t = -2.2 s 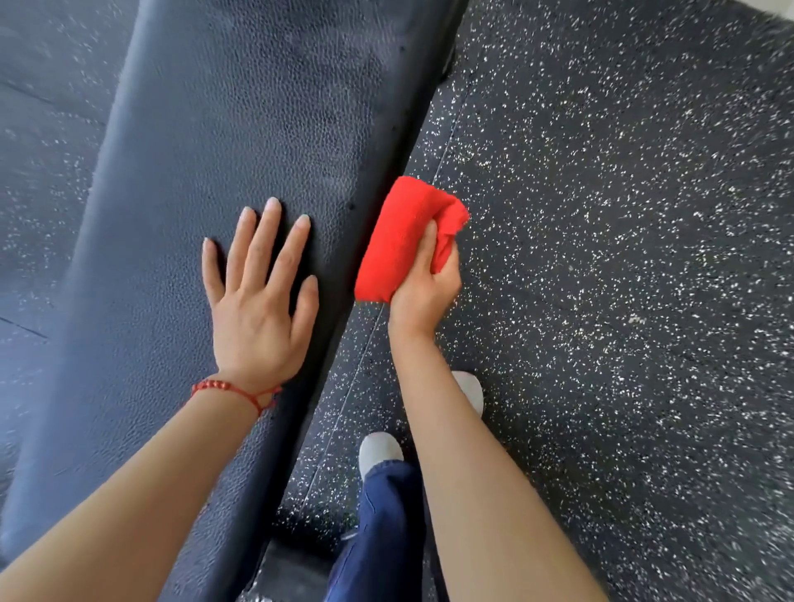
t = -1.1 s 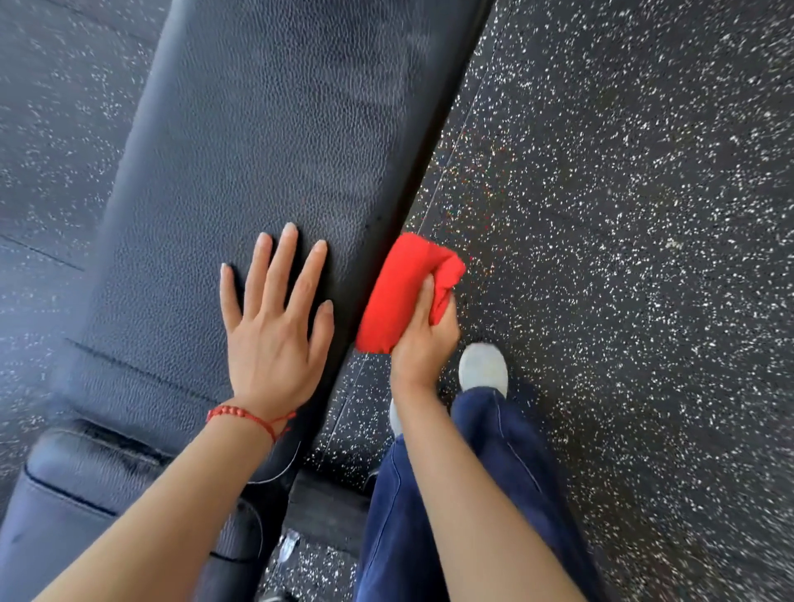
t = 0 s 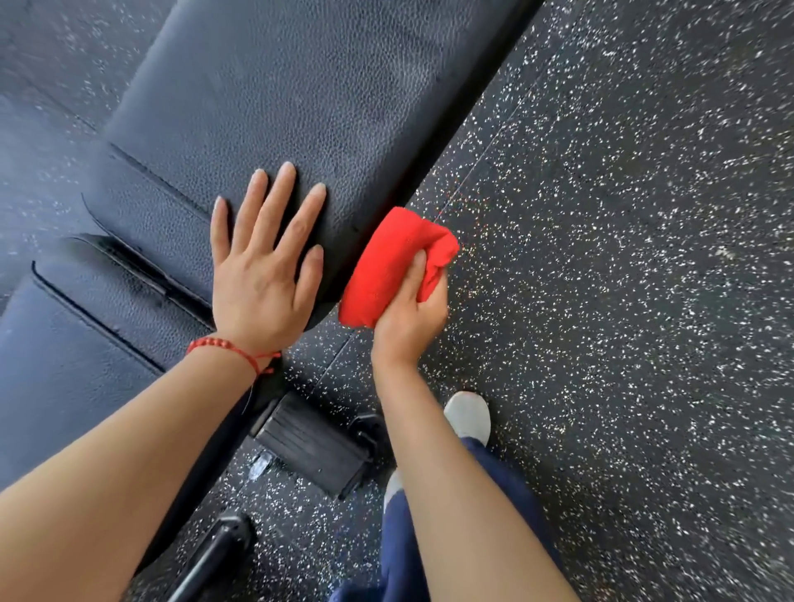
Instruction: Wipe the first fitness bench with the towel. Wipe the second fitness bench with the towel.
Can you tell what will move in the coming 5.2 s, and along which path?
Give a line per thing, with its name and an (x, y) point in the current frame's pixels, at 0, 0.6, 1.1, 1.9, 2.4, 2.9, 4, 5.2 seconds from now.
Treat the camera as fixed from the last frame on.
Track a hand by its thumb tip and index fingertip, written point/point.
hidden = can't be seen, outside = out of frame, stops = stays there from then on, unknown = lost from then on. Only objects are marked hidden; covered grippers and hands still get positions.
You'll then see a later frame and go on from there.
red towel: (392, 264) (360, 308) (292, 408) (286, 425) (233, 519) outside hidden hidden
left hand: (316, 241)/(315, 185) (309, 260)/(311, 200) (221, 398)/(225, 337) (175, 467)/(175, 415) (169, 477)/(176, 417) outside/(181, 570) unknown
right hand: (419, 257)/(414, 253) (386, 305)/(380, 302) (310, 397)/(313, 388) (308, 425)/(307, 414) (249, 506)/(262, 494) outside unknown

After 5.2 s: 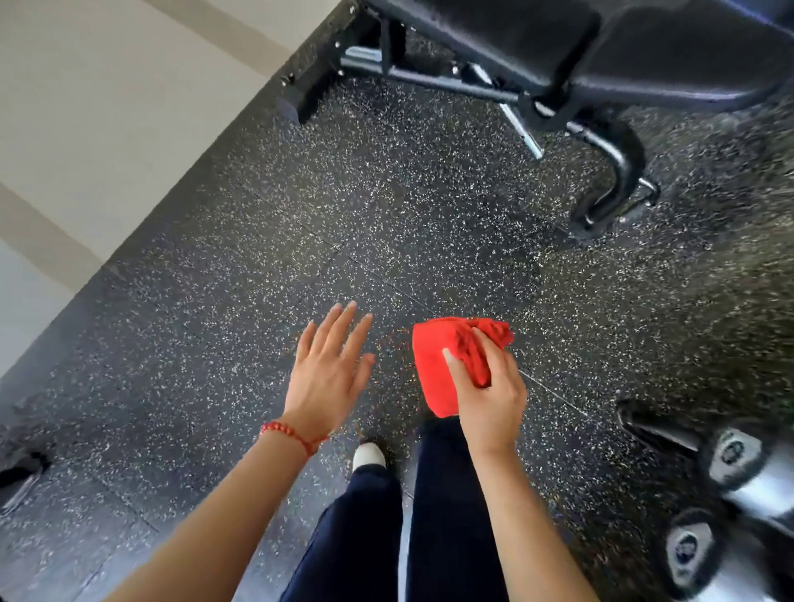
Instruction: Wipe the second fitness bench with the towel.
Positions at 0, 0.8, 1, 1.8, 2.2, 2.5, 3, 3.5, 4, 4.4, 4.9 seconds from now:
red towel: (455, 359) (674, 254) (674, 212) (741, 64) outside (792, 44) (767, 37) (751, 44) (722, 23) (705, 21) (666, 36)
left hand: (371, 351)/(364, 318) (570, 220)/(568, 193) (570, 183)/(573, 157) (627, 62)/(626, 48) (706, 28)/(687, 31) (711, 40)/(695, 41) (682, 71)/(682, 61) (678, 68)/(674, 58) (638, 72)/(626, 64) (638, 71)/(626, 64) (610, 70)/(598, 65)
right hand: (444, 352)/(468, 332) (671, 240)/(692, 233) (673, 197)/(692, 192) (754, 39)/(754, 60) outside (793, 29)/outside (763, 23)/(777, 32) (743, 36)/(755, 41) (719, 10)/(731, 15) (700, 10)/(711, 14) (660, 27)/(670, 29)

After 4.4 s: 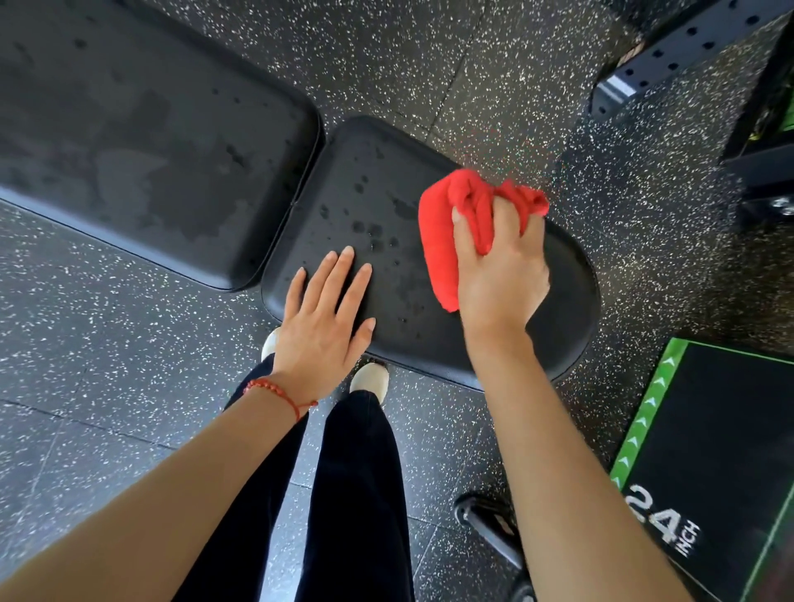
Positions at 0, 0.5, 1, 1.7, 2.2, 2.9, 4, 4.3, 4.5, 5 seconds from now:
red towel: (470, 227) (408, 250) (387, 209) (349, 145) (291, 246) (232, 217) (248, 163) (191, 225) (206, 184) (225, 104)
left hand: (368, 312)/(359, 267) (321, 303)/(314, 261) (314, 305)/(310, 264) (251, 296)/(238, 252) (244, 295)/(234, 253) (170, 218)/(172, 183) (121, 189)/(134, 153) (110, 186)/(125, 148) (98, 180)/(108, 139) (99, 179)/(108, 141)
right hand: (458, 210)/(484, 204) (393, 233)/(417, 224) (372, 196)/(400, 184) (332, 119)/(364, 107) (276, 242)/(299, 229) (228, 199)/(268, 201) (238, 132)/(277, 153) (180, 187)/(218, 209) (197, 144)/(238, 160) (210, 68)/(255, 96)

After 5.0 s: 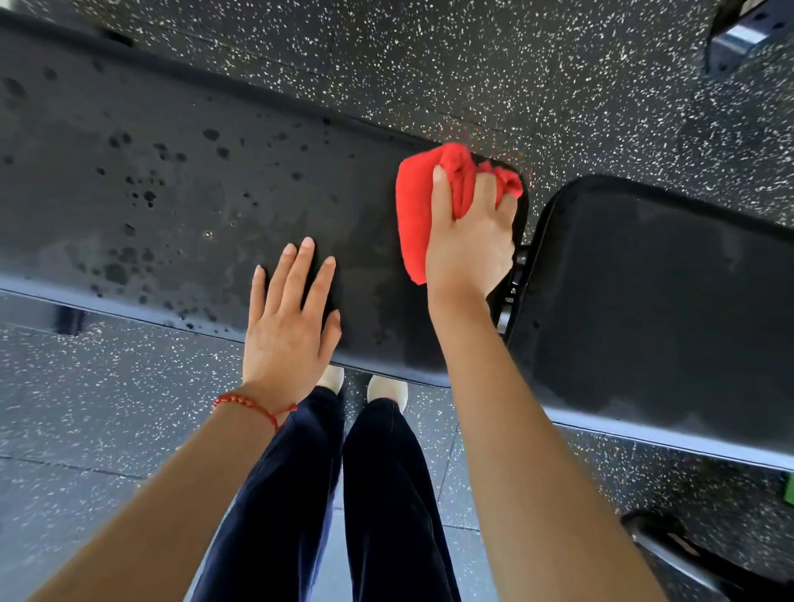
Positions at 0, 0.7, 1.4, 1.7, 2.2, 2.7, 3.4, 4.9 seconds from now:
red towel: (447, 201) (382, 232) (313, 299) (310, 211) (275, 238) (238, 287) (208, 183) (44, 257)
left hand: (334, 307)/(325, 262) (258, 286)/(253, 239) (221, 277)/(219, 232) (184, 275)/(184, 228) (182, 276)/(185, 230) (178, 272)/(181, 227) (55, 248)/(61, 205) outside
right hand: (442, 172)/(470, 184) (374, 192)/(407, 200) (297, 264)/(331, 273) (294, 169)/(336, 175) (257, 211)/(300, 210) (221, 247)/(260, 255) (184, 151)/(233, 160) (12, 223)/(78, 236)

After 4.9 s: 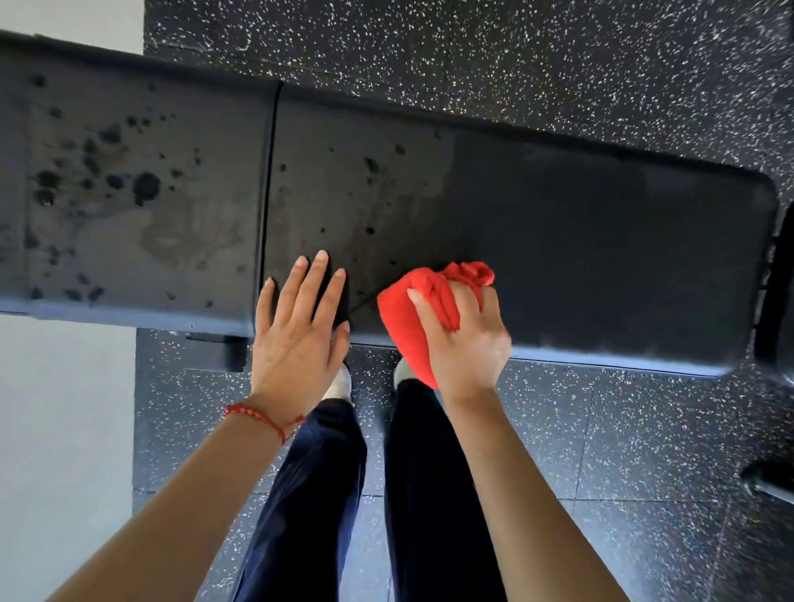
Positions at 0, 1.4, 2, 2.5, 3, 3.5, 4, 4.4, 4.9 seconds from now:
red towel: (427, 313) (335, 114) (285, 268) (286, 97) (165, 300) (144, 97) (103, 262) (59, 194) (29, 99)
left hand: (343, 320)/(334, 274) (271, 297)/(260, 249) (185, 299)/(178, 253) (178, 302)/(176, 252) (81, 292)/(74, 243) (88, 292)/(74, 245) (40, 279)/(39, 232) (0, 251)/(5, 208) outside
right hand: (414, 288)/(435, 290) (310, 73)/(352, 71) (262, 244)/(298, 244) (264, 38)/(317, 55) (130, 283)/(182, 283) (93, 48)/(157, 43) (63, 249)/(118, 241) (10, 159)/(86, 170) outside/(59, 67)

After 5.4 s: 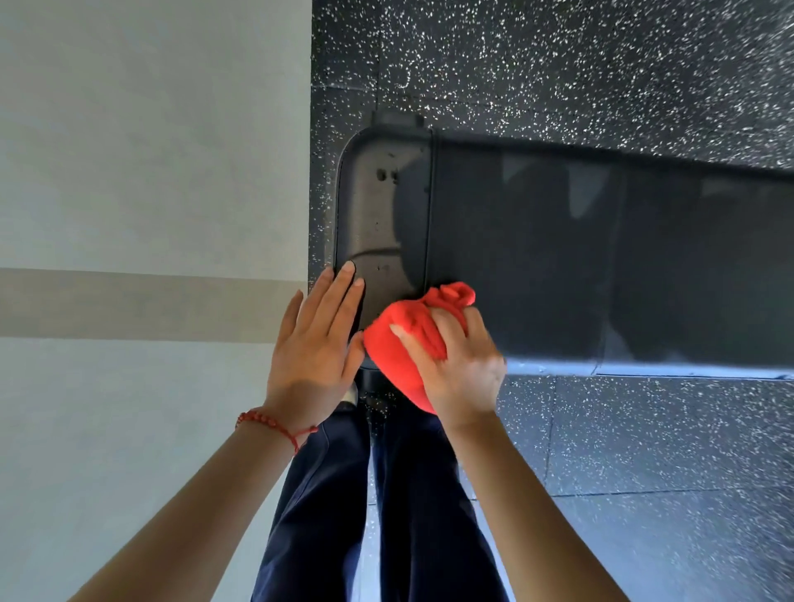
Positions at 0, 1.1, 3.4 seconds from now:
red towel: (413, 340) (410, 319) (599, 391)
left hand: (360, 328)/(355, 282) (357, 342)/(356, 292) (574, 345)/(607, 320)
right hand: (400, 315)/(423, 318) (404, 296)/(425, 297) (619, 404)/(614, 400)

